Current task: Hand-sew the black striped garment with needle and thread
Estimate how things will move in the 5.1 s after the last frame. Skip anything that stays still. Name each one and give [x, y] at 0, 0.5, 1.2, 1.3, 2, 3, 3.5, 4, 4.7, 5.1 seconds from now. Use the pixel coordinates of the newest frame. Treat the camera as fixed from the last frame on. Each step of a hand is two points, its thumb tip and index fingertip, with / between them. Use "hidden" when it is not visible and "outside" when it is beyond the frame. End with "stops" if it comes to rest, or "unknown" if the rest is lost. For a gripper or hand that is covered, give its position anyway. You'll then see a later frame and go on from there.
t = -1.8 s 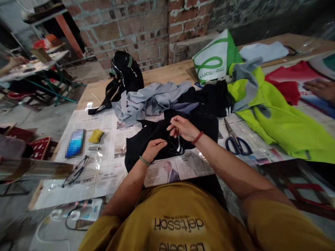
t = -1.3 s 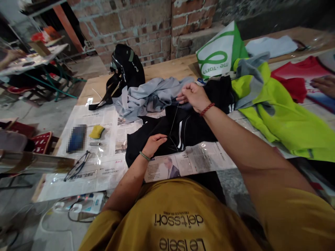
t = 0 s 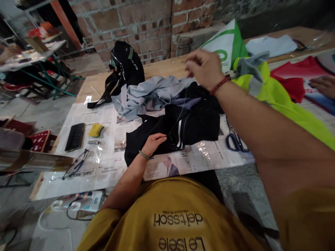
sewing needle with thread: [186, 63] [167, 128] [167, 132] [167, 132] [170, 134] [165, 135] [171, 127] [183, 122] stops
right hand: [187, 66]/[184, 66] [169, 127]/[165, 130] [170, 130]/[166, 133] [170, 130]/[166, 133] [169, 131]/[163, 129] [165, 132]/[168, 136] [174, 126]/[171, 126] [198, 118]/[193, 115] [195, 123]/[192, 116] [194, 123]/[192, 116]

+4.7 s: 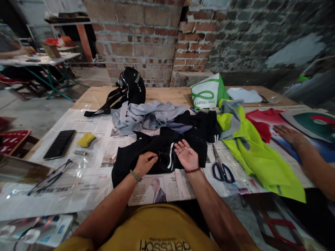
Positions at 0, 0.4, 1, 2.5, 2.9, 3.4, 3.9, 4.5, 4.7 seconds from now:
right hand: [185, 148]/[183, 141] [184, 148]/[183, 141] [182, 149]/[183, 142] [181, 149]/[182, 142] [181, 150]/[183, 144] [181, 149]/[185, 149] stops

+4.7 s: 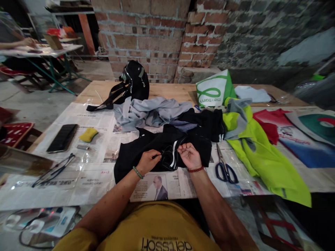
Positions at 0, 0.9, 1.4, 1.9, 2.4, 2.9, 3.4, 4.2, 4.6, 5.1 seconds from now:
sewing needle with thread: [178, 146] [178, 147] [178, 147] [171, 155] [162, 158] [164, 158] [162, 155] [162, 154] [164, 152] [165, 142]
right hand: [185, 148]/[189, 148] [185, 148]/[188, 148] [185, 148]/[188, 148] [175, 155]/[173, 154] [164, 161]/[164, 157] [167, 160]/[166, 162] [164, 155]/[162, 155] [164, 156]/[160, 154] [164, 153]/[162, 151] [171, 136]/[171, 135]

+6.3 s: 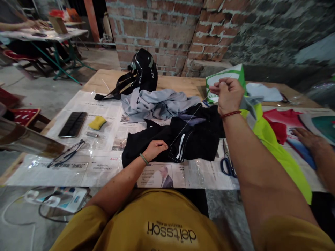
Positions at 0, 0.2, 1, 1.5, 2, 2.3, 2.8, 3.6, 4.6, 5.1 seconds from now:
sewing needle with thread: [214, 86] [218, 81] [199, 106] [173, 154] [169, 154] [169, 153] [169, 151] [170, 146] [178, 141] [174, 145]
right hand: [221, 81]/[221, 81] [226, 77]/[226, 75] [202, 105]/[199, 104] [174, 157]/[170, 158] [171, 156]/[166, 157] [170, 155]/[166, 158] [169, 153]/[168, 159] [171, 148]/[172, 147] [180, 143]/[178, 136] [174, 146]/[171, 147]

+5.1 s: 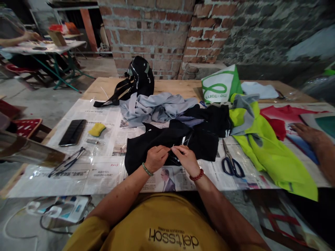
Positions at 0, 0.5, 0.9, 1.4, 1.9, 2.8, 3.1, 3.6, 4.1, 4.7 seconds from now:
sewing needle with thread: [173, 147] [171, 148] [171, 146] [170, 145] [168, 147] [179, 116] [194, 99] [209, 85] [220, 74] [225, 69]
right hand: [173, 148]/[171, 149] [172, 147]/[171, 149] [172, 145]/[171, 146] [170, 144]/[172, 145] [169, 143]/[170, 145] [184, 107]/[186, 111] [199, 89]/[202, 92] [218, 78]/[219, 76] [232, 68]/[234, 64] [239, 59]/[241, 57]

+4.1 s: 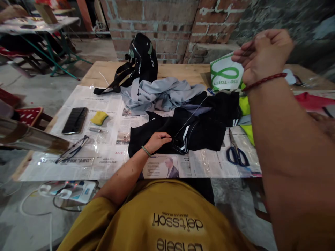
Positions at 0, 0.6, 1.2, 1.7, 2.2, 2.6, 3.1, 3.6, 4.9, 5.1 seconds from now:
sewing needle with thread: [240, 51] [247, 44] [225, 63] [172, 131] [172, 135] [172, 135] [174, 133] [173, 133] [176, 138] [176, 139]
right hand: [256, 42]/[261, 35] [268, 28]/[272, 24] [233, 55]/[236, 53] [176, 131]/[170, 133] [175, 135]/[170, 137] [176, 136]/[170, 138] [176, 132]/[172, 127] [171, 129]/[173, 133] [177, 143]/[174, 140] [177, 143]/[174, 141]

